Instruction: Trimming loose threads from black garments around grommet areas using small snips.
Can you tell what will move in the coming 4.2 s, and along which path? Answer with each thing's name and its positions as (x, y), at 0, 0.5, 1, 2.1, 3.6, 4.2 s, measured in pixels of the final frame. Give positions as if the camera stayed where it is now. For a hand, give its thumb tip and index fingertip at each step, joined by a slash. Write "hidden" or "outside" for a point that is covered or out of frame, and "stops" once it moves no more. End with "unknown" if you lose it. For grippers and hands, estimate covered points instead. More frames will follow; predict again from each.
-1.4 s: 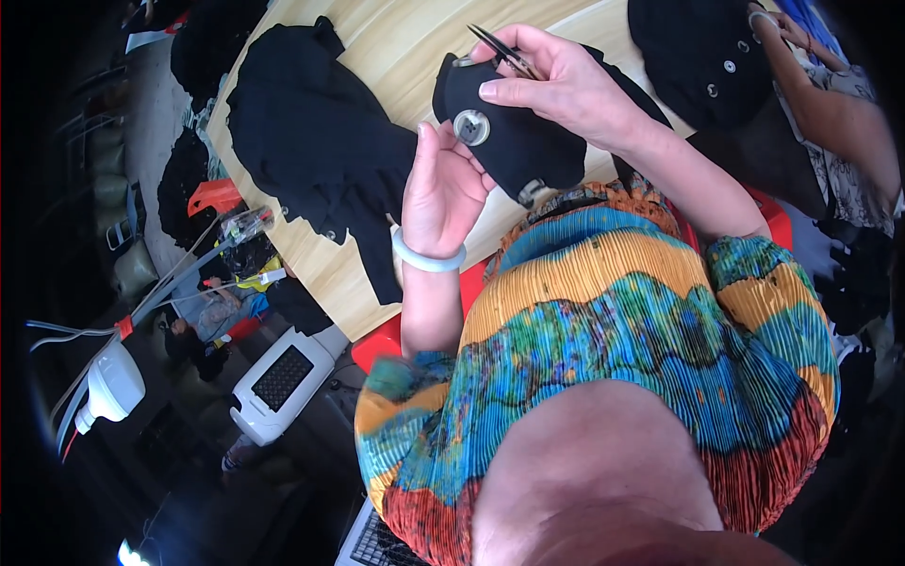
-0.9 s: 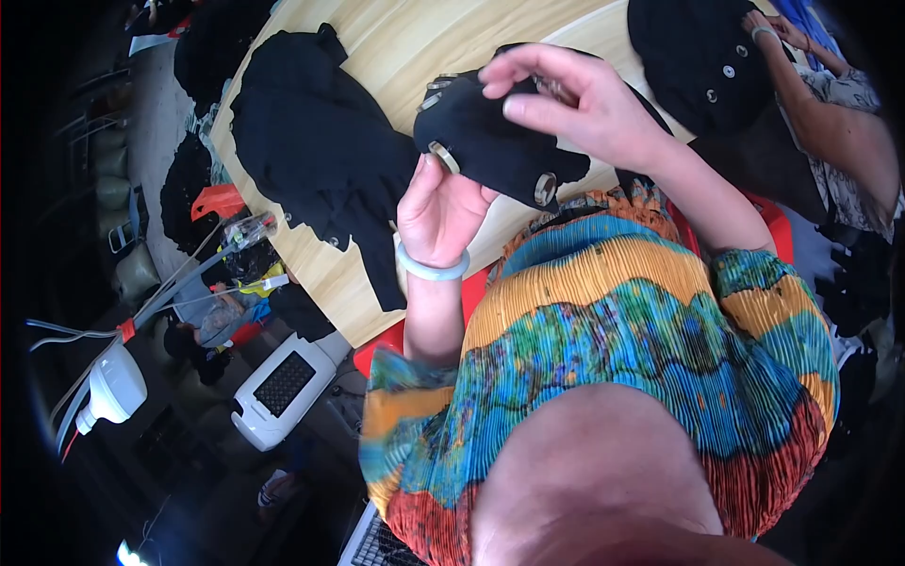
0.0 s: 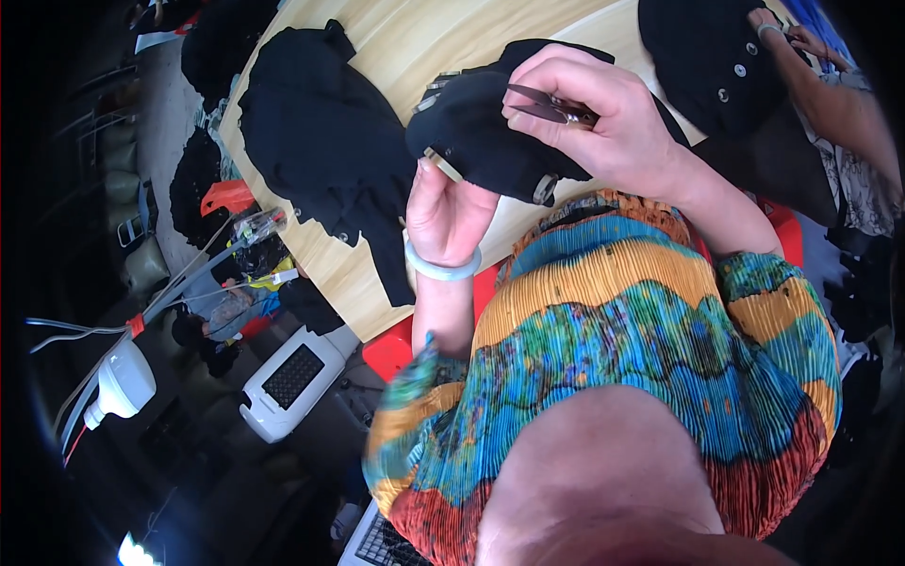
black garment with round metal buttons: (516, 141) (549, 104) (545, 125) (522, 119) (528, 100) (537, 105)
small thread snips: (554, 108) (522, 97) (525, 78) (576, 118) (531, 148) (537, 133)
left hand: (418, 161)/(452, 105) (405, 117)/(439, 90) (465, 149)/(480, 129) (442, 183)/(448, 133) (460, 179)/(456, 131) (501, 182)/(496, 144)
right hand: (516, 122)/(523, 96) (503, 140)/(495, 116) (498, 114)/(494, 94) (536, 137)/(540, 105) (527, 166)/(532, 144) (529, 151)/(515, 120)

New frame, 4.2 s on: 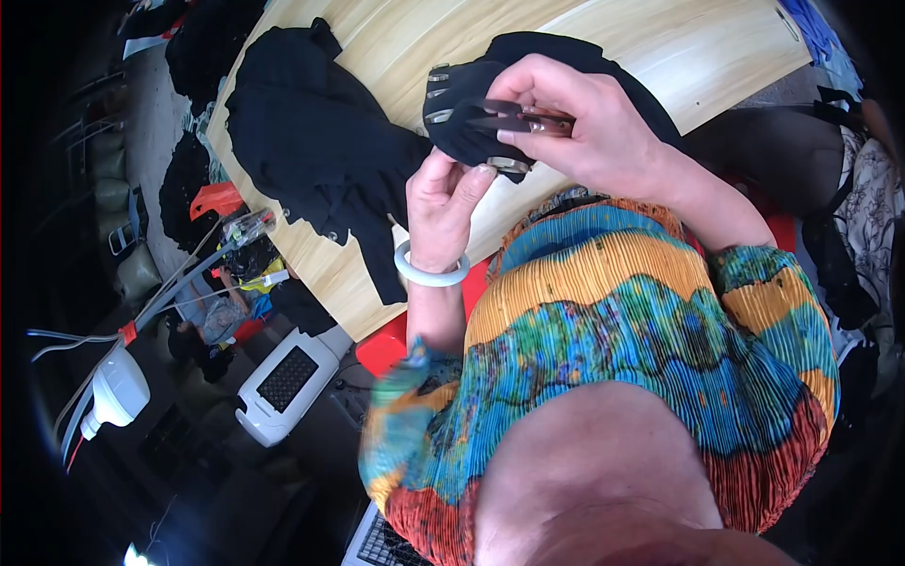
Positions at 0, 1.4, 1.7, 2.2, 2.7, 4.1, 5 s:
black garment with round metal buttons: (523, 92) (538, 112) (537, 118) (549, 127) (550, 137) (772, 312) (216, 255)
small thread snips: (523, 120) (550, 40) (544, 36) (507, 74) (675, 199) hidden (89, 247)
left hand: (489, 171)/(482, 133) (557, 183)/(540, 169) (620, 197)/(621, 189) (460, 138)/(462, 138) (522, 137)/(542, 114) (527, 217)/(538, 186) (80, 340)/(75, 309)
right hand: (516, 138)/(501, 107) (546, 57)/(544, 44) (528, 51)/(531, 33) (499, 91)/(500, 73) (638, 214)/(635, 189) (880, 322)/(898, 289) (91, 297)/(104, 269)

